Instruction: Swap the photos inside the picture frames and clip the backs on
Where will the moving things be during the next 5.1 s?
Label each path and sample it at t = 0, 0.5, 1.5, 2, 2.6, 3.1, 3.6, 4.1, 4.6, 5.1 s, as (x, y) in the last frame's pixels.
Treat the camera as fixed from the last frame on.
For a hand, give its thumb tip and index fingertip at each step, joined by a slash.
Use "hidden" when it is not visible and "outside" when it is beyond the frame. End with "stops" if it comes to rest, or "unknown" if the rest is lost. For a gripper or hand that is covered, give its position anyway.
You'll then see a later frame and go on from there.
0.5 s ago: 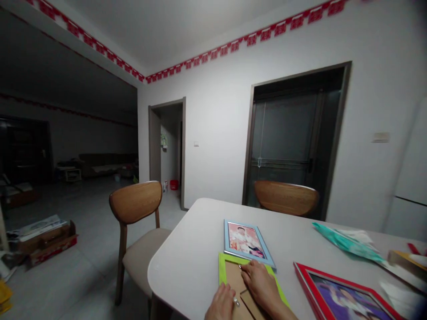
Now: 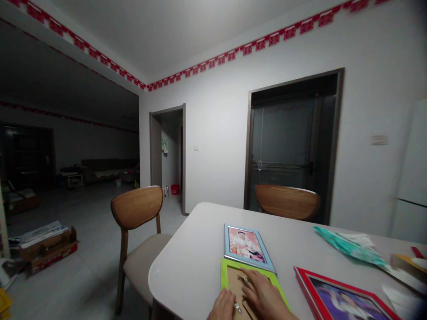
green picture frame: (250, 292) (255, 306) outside outside (266, 297) (268, 314) (268, 319) (277, 314) (277, 314) (269, 319)
brown backing board of the green frame: (242, 293) (255, 307) (224, 274) (198, 289) (197, 280) stops
blue photo of a woman with paper insert: hidden hidden (260, 319) (260, 319) (256, 286) (222, 281) (227, 300) (229, 290) (243, 286) (271, 316)
left hand: outside/(236, 297) outside/(233, 298) (205, 271)/(205, 264) (185, 281)/(182, 261) outside/(272, 287) (207, 292)/(208, 262) (200, 315)/(202, 283) outside/(237, 295) (232, 284)/(232, 275) outside/(241, 313)

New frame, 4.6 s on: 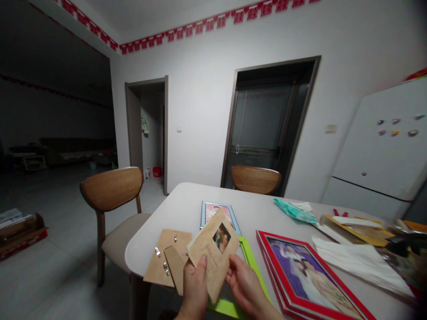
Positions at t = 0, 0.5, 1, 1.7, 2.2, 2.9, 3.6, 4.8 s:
green picture frame: (243, 271) (233, 273) (233, 271) (226, 269) (226, 269) (226, 269) (223, 266) (224, 266)
brown backing board of the green frame: (168, 258) (168, 258) (168, 258) (175, 256) (177, 256) (225, 268) (221, 266) (223, 265)
blue photo of a woman with paper insert: (214, 252) (235, 270) (234, 267) (225, 267) (227, 270) hidden hidden hidden
left hand: (205, 251)/(206, 243) (213, 301)/(211, 271) (220, 310)/(218, 281) (175, 301)/(180, 263) (168, 285)/(172, 259) (222, 303)/(222, 280) outside/(216, 291) (217, 316)/(215, 295)
right hand: (230, 251)/(222, 247) (250, 257)/(239, 249) (250, 255)/(242, 246) (219, 262)/(216, 254) (189, 278)/(185, 257) (242, 293)/(233, 280) (241, 266)/(237, 270) (231, 316)/(219, 299)

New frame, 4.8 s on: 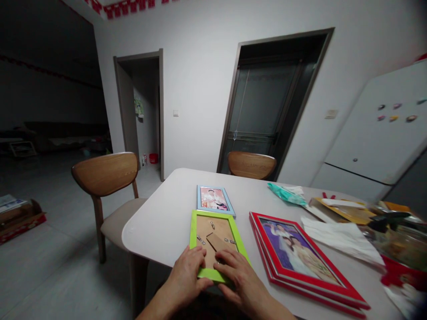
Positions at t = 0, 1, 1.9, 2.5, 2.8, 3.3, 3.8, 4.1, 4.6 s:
green picture frame: (218, 244) (213, 243) (211, 247) (212, 247) (213, 248) (214, 249) (215, 251) (218, 244) (274, 228)
left hand: (209, 286)/(208, 269) (206, 286)/(207, 267) (201, 295)/(205, 268) (205, 294)/(207, 265) unknown
right hand: (222, 286)/(212, 272) (204, 243)/(196, 242) (211, 227)/(210, 229) (210, 220)/(212, 222) (211, 215)/(212, 220) (224, 279)/(214, 283) (227, 274)/(216, 261) (251, 239)/(246, 231) (278, 236)/(274, 224)

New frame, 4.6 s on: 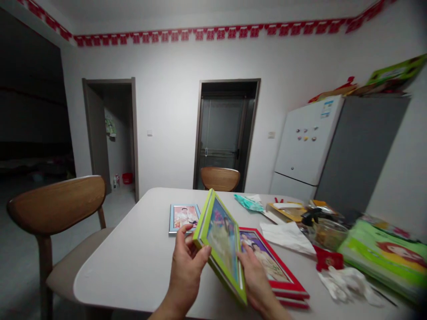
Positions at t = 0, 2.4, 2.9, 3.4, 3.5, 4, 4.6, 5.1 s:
green picture frame: (221, 242) (238, 250) stops
blue photo of a woman with paper insert: (223, 242) (240, 250) stops
light blue picture frame: hidden hidden hidden (185, 267) (187, 274) (189, 277) (190, 269) (190, 273)
brown backing board of the blue frame: hidden hidden hidden (185, 267) (187, 274) (188, 277) (190, 269) (189, 270)

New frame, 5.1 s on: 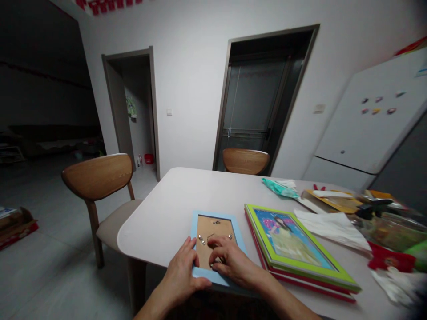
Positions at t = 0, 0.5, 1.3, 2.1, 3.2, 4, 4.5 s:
light blue picture frame: (218, 246) (221, 245) (221, 260) (218, 246) (215, 247) (218, 257) (218, 257)
brown backing board of the blue frame: (216, 244) (219, 245) (217, 236) (170, 238) (162, 239) stops
pink portrait photo with paper insert: hidden hidden hidden (217, 244) (202, 257) (206, 235) (216, 242)
left hand: (205, 288)/(200, 268) (210, 291)/(207, 269) (209, 263)/(201, 232) (159, 241)/(156, 222) (176, 254)/(176, 244) (191, 242)/(183, 229) (203, 249)/(201, 237)
right hand: (216, 269)/(212, 270) (217, 222)/(215, 222) (220, 237)/(216, 226) (238, 238)/(237, 220) (234, 242)/(232, 232) (229, 235)/(216, 231) (231, 237)/(225, 227)

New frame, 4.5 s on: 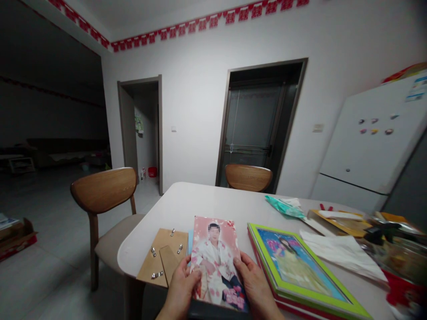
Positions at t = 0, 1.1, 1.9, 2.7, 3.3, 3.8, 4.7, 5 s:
light blue picture frame: (213, 276) (213, 276) (215, 271) (212, 265) (214, 266) (214, 266) (207, 258) (206, 257)
brown backing board of the blue frame: (165, 257) (165, 257) (165, 257) (165, 257) (166, 256) (177, 251) (207, 256) (206, 255)
pink portrait photo with paper insert: (217, 262) (230, 257) (218, 263) (213, 263) (211, 256) (211, 256) hidden hidden
left hand: (204, 268)/(202, 256) (219, 266)/(223, 260) outside/(206, 274) (203, 319)/(202, 284) (152, 294)/(157, 258) (172, 285)/(173, 255) (201, 306)/(202, 287) (200, 302)/(202, 284)
right hand: (232, 257)/(227, 247) (231, 252)/(215, 254) (225, 249)/(221, 250) (221, 255)/(226, 244) (173, 276)/(176, 261) (196, 276)/(185, 255) (219, 290)/(208, 282) (213, 295)/(204, 286)

